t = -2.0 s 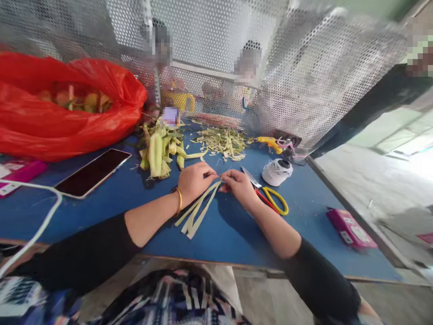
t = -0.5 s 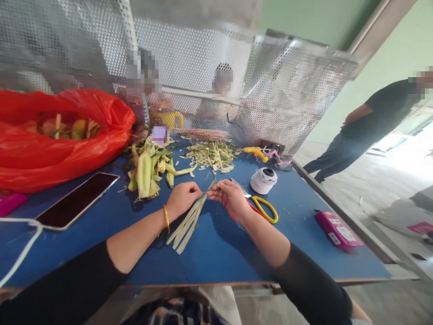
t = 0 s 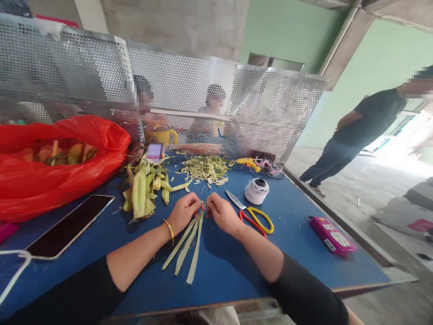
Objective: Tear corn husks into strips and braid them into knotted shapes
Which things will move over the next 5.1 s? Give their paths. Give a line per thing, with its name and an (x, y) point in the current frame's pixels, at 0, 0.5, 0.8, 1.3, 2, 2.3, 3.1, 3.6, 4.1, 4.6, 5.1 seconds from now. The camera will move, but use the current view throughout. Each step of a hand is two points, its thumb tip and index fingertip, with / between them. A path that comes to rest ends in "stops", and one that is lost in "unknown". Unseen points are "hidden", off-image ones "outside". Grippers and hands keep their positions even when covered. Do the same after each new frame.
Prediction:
bundle of corn husk strips: (192, 234) (191, 233) (189, 238) (188, 230) (181, 229) (179, 222) (177, 208) stops
scissors with red and yellow handles: (250, 214) (250, 214) (250, 214) (250, 214) (250, 214) (240, 212) (242, 234) (220, 249) (214, 245) (211, 246) (212, 248)
left hand: (204, 202)/(202, 209) (201, 204)/(199, 209) (199, 205)/(198, 211) (211, 208)/(208, 211) (201, 205)/(197, 207) (199, 201)/(192, 202) (197, 198)/(193, 199) (192, 197)/(194, 197) (191, 197)/(194, 197) (189, 197)/(191, 199) (192, 198)/(189, 201)
right hand: (207, 202)/(209, 209) (203, 203)/(205, 209) (198, 205)/(204, 211) (206, 200)/(208, 205) (195, 223)/(198, 225) (231, 223)/(229, 216) (243, 230)/(226, 227) (230, 226)/(201, 247) (219, 224)/(197, 246) (217, 223)/(192, 243) (212, 229)/(194, 247)

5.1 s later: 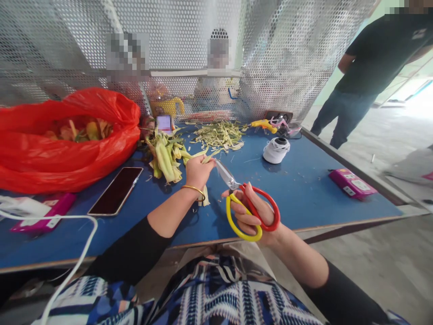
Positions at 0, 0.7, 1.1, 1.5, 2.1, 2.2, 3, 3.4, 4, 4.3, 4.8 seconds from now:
bundle of corn husk strips: (204, 170) (217, 168) (215, 170) (214, 169) (223, 163) (225, 170) (220, 150) (226, 156) (228, 157) (227, 157) (219, 170)
scissors with red and yellow handles: (244, 199) (245, 182) (234, 183) stops
left hand: (215, 162)/(214, 165) (227, 140)/(217, 143) (224, 146)/(216, 148) (215, 143)/(218, 147) (223, 140)/(228, 136) (226, 143)/(232, 140) (222, 155)/(228, 157) (231, 164)/(234, 166) (233, 160)/(235, 166) (226, 158)/(232, 163) (216, 155)/(221, 157)
right hand: (245, 183)/(229, 198) (246, 170)/(239, 172) (219, 150)/(226, 158) (231, 139)/(228, 141) (225, 151)/(218, 154) (223, 155)/(220, 160) (231, 149)/(231, 152) (227, 153)/(231, 160) (231, 154)/(235, 156) (231, 154)/(233, 155) (223, 170)/(219, 175)

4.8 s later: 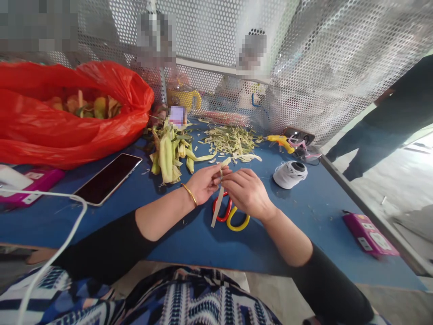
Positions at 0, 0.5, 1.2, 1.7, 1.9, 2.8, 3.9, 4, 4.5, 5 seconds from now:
bundle of corn husk strips: (222, 183) (226, 184) (222, 176) (225, 180) (225, 177) (233, 189) (215, 172) (215, 171) (222, 178) (232, 174)
left hand: (222, 165)/(227, 169) (236, 173)/(235, 177) (225, 166)/(229, 169) (233, 172)/(234, 175) (228, 170)/(233, 170) (253, 190)/(244, 201) (218, 163)/(224, 162) (218, 163)/(225, 163) (229, 171)/(234, 171) (234, 167)/(238, 170)
right hand: (226, 186)/(220, 189) (244, 165)/(240, 167) (239, 171)/(236, 178) (239, 174)/(240, 180) (240, 174)/(240, 181) (225, 175)/(232, 183) (214, 206)/(215, 198) (215, 202)/(211, 193) (220, 191)/(214, 196) (246, 169)/(246, 176)

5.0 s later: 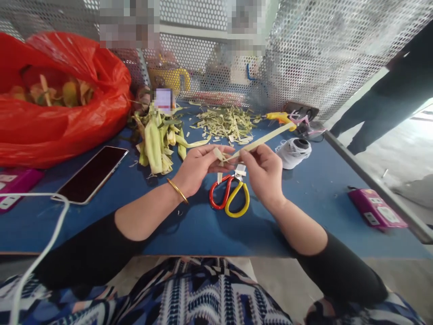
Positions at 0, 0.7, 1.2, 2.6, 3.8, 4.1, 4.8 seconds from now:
bundle of corn husk strips: (227, 158) (230, 159) (217, 156) (236, 163) (224, 163) (226, 158) (223, 158)
left hand: (228, 150)/(233, 153) (231, 151)/(233, 150) (215, 146)/(222, 146) (239, 167)/(240, 163) (228, 154)/(220, 156) stops
right hand: (242, 151)/(243, 159) (236, 154)/(241, 162) (233, 156)/(232, 153) (239, 156)/(242, 163) (231, 167)/(221, 162) (247, 151)/(246, 165) (234, 169)/(243, 178)

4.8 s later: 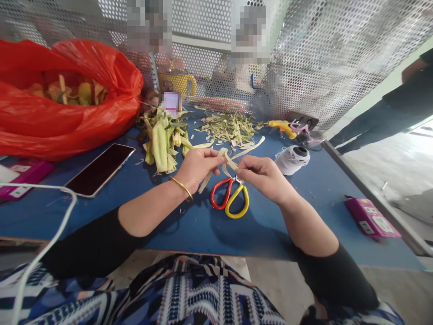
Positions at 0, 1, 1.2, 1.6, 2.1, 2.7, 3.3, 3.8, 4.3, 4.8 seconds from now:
bundle of corn husk strips: (226, 161) (239, 182) (239, 187) (238, 180) (226, 168) (217, 172) (221, 168) (226, 161) (224, 160) (222, 160)
left hand: (232, 159)/(226, 160) (239, 188)/(242, 191) (242, 194)/(244, 198) (244, 185)/(240, 191) (234, 167)/(231, 172) (229, 161)/(228, 163) (227, 156)/(227, 159) (232, 157)/(230, 155) (233, 157)/(233, 156) (232, 161)/(229, 157)
right hand: (236, 171)/(244, 180) (229, 163)/(241, 171) (247, 145)/(253, 156) (254, 140)/(257, 149) (237, 164)/(237, 173) (218, 177)/(217, 180) (224, 183)/(216, 186) (239, 156)/(234, 157) (233, 153)/(231, 168) (240, 162)/(244, 174)

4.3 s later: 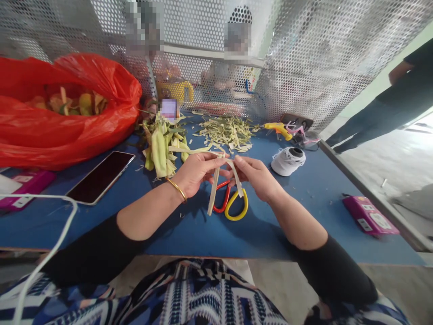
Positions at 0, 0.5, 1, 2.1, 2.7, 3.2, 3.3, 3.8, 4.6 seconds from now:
bundle of corn husk strips: (222, 163) (219, 164) (217, 166) (224, 187) (229, 185) (225, 172) (224, 173) (223, 164) (223, 165)
left hand: (230, 161)/(230, 159) (229, 164)/(226, 161) (226, 162)/(223, 162) (241, 189)/(237, 196) (248, 196)/(247, 203) (228, 160)/(233, 172) (230, 164)/(231, 172) (225, 158)/(229, 161) (224, 154)/(226, 158)
right hand: (229, 157)/(228, 171) (237, 165)/(242, 176) (233, 168)/(236, 177) (225, 171)/(225, 174) (224, 170)/(230, 173) (233, 169)/(233, 177) (232, 168)/(235, 175) (242, 155)/(240, 160) (238, 158)/(239, 161)

